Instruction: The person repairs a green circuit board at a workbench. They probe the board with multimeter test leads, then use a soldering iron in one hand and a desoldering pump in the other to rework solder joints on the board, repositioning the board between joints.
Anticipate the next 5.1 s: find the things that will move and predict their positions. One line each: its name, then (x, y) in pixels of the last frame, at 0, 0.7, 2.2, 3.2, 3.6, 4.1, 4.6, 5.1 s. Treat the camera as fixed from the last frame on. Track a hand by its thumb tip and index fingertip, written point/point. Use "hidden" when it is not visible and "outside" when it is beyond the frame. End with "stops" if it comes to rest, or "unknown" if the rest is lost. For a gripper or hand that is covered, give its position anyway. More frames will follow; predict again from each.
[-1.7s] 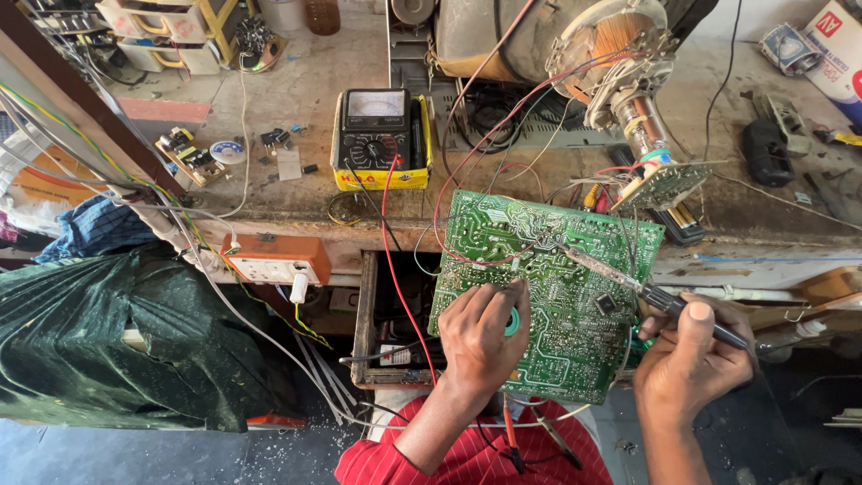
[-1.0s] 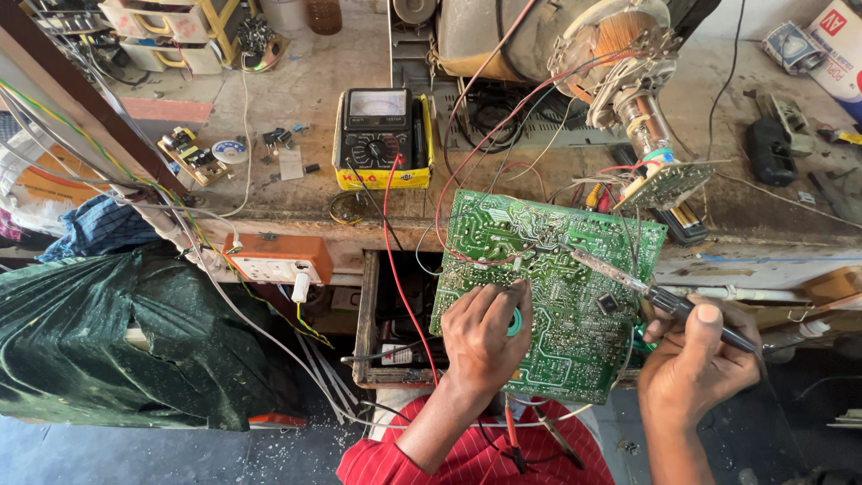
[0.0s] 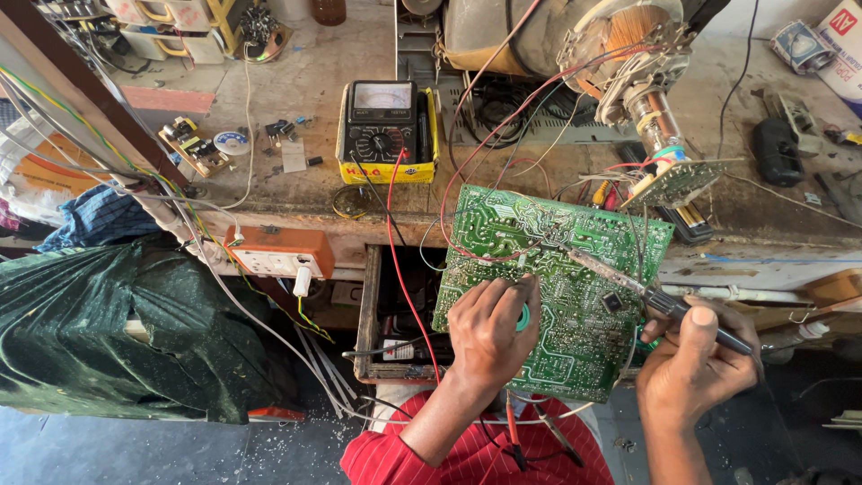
soldering iron with black handle: (657, 299) (657, 301) (658, 301) (664, 317) (626, 321) (619, 316) (619, 319) (617, 323)
small green spool of solder wire: (521, 317) (520, 317) (517, 315) (496, 322) (492, 324) (377, 287) (401, 292) (403, 295)
left hand: (532, 280)/(526, 292) (532, 280)/(524, 293) (528, 279)/(523, 288) (513, 287)/(513, 285) (510, 288)/(509, 285) (399, 253)/(397, 253) (421, 260)/(420, 262) (425, 264)/(418, 264)
right hand: (699, 312)/(688, 311) (696, 317)/(685, 315) (698, 315)/(688, 316) (706, 337)/(687, 338) (663, 342)/(649, 331) (657, 336)/(638, 334) (653, 343)/(637, 334) (651, 350)/(637, 333)

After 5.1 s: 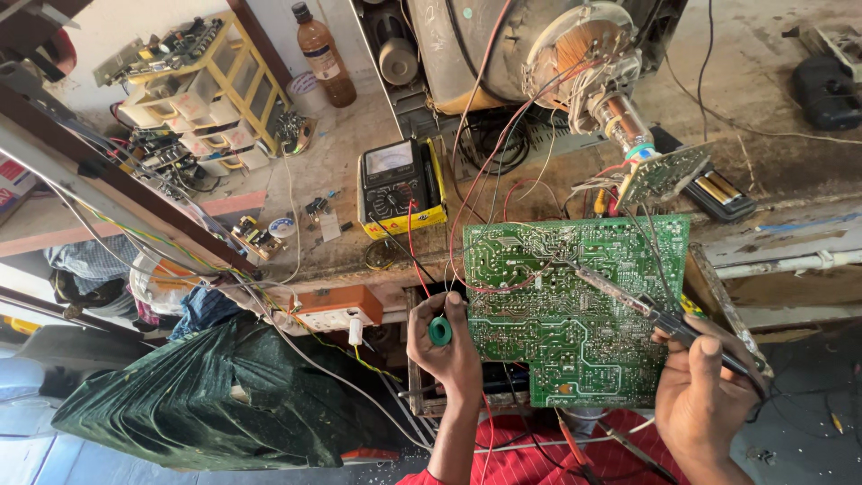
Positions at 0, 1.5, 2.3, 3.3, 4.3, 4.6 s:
soldering iron with black handle: (664, 322) (662, 319) (661, 319) (702, 260) (684, 236) (685, 236)
right hand: (707, 345)/(690, 329) (705, 344)/(688, 327) (708, 343)/(688, 327) (770, 266)/(736, 273) (753, 234)/(724, 239) (748, 234)/(728, 240)

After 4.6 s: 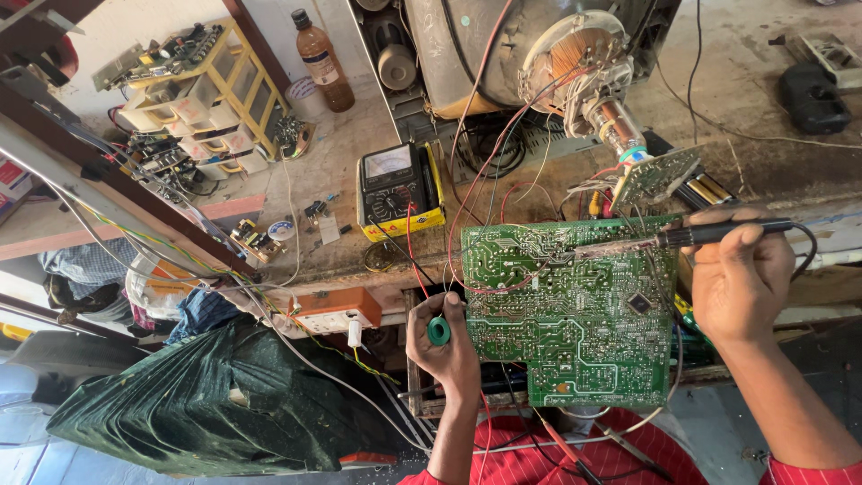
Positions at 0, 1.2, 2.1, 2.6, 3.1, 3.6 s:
soldering iron with black handle: (677, 237) (678, 237) (676, 237) (675, 237) (678, 237) (687, 322)
right hand: (738, 234)/(719, 240) (738, 234)/(720, 239) (745, 233)/(709, 232) (745, 230)/(710, 232) (746, 233)/(729, 238) (719, 356)/(720, 335)

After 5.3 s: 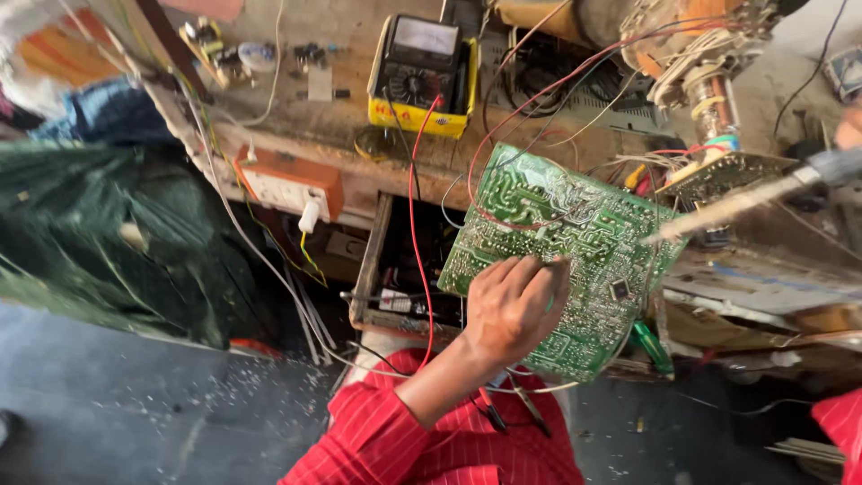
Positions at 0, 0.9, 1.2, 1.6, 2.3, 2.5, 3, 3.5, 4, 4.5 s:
soldering iron with black handle: (788, 185) (654, 133) stops
left hand: (563, 264)/(551, 279) (567, 259)/(558, 260) (565, 256)/(558, 257) (564, 257)/(560, 254) (563, 258)/(558, 253) (564, 259)/(555, 258) (561, 260)/(553, 257) (565, 257)/(558, 249) (562, 252)/(555, 253) (560, 258)/(555, 245)
right hand: (827, 144)/(805, 141) (668, 95)/(667, 99) (665, 96)/(668, 101) (669, 95)/(668, 102) (671, 94)/(671, 104) (668, 99)/(666, 103) (680, 89)/(679, 101) (672, 96)/(671, 106) (667, 101)/(665, 102) (675, 98)/(672, 105)

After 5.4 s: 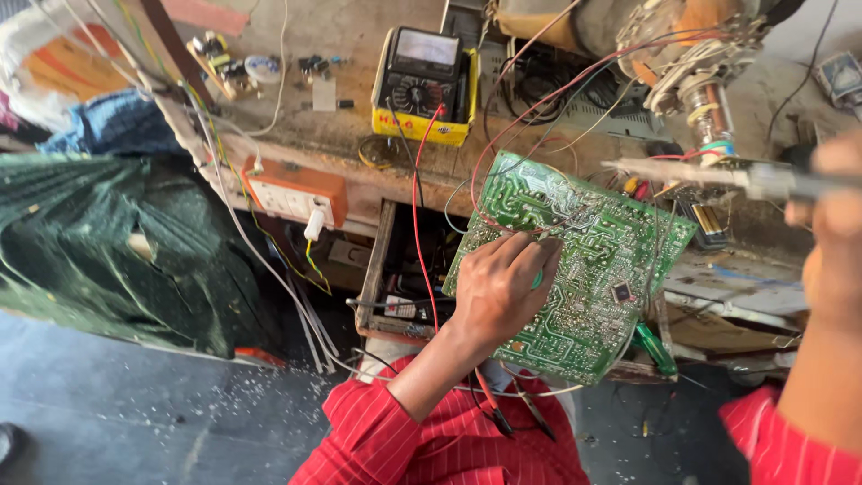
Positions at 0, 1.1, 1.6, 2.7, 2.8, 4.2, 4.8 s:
soldering iron with black handle: (761, 181) (609, 318) (610, 318) (602, 320) (600, 320) (599, 324) (602, 327)
small green spool of solder wire: (537, 279) (532, 265) (531, 265) (495, 264) (485, 263) (417, 244) (419, 245)
left hand: (557, 251)/(551, 248) (553, 241)/(552, 237) (554, 241)/(551, 236) (525, 233)/(523, 227) (517, 231)/(515, 226) (449, 217)/(443, 211) (452, 219)/(446, 214)
right hand: (821, 204)/(813, 192) (605, 344)/(621, 333) (604, 345)/(622, 331) (597, 344)/(605, 334) (594, 345)/(601, 335) (588, 352)/(592, 341) (592, 353)/(596, 345)

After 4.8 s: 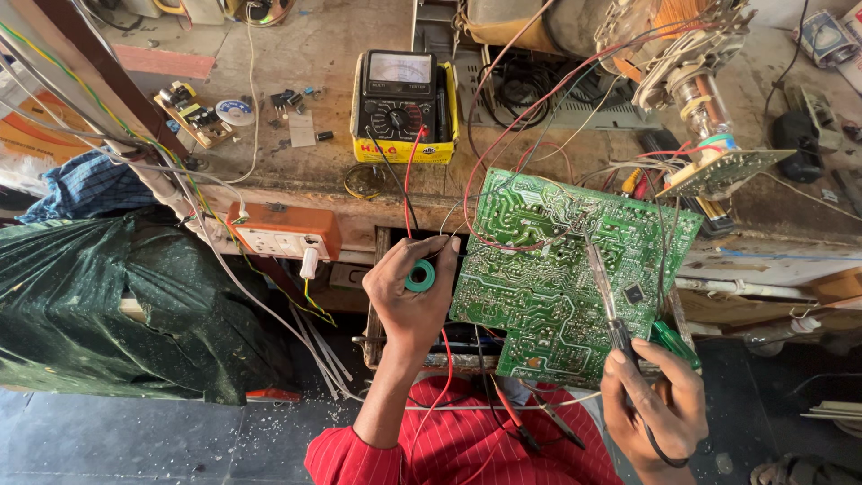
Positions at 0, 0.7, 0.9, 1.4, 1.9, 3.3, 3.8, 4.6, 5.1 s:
soldering iron with black handle: (618, 333) (616, 330) (650, 334) (794, 256) (729, 187) (699, 174) (705, 170) (716, 174) (722, 185)
left hand: (449, 243)/(442, 239) (452, 243)/(443, 241) (445, 242)/(436, 238) (442, 237)/(439, 239) (449, 239)/(450, 242) (461, 243)/(459, 244) stops
right hand: (611, 360)/(615, 353) (612, 357)/(614, 351) (641, 357)/(659, 348) outside (768, 156)/(790, 173) (728, 133)/(737, 123) (733, 133)/(743, 128) (754, 157)/(767, 149) (762, 151)/(792, 153)

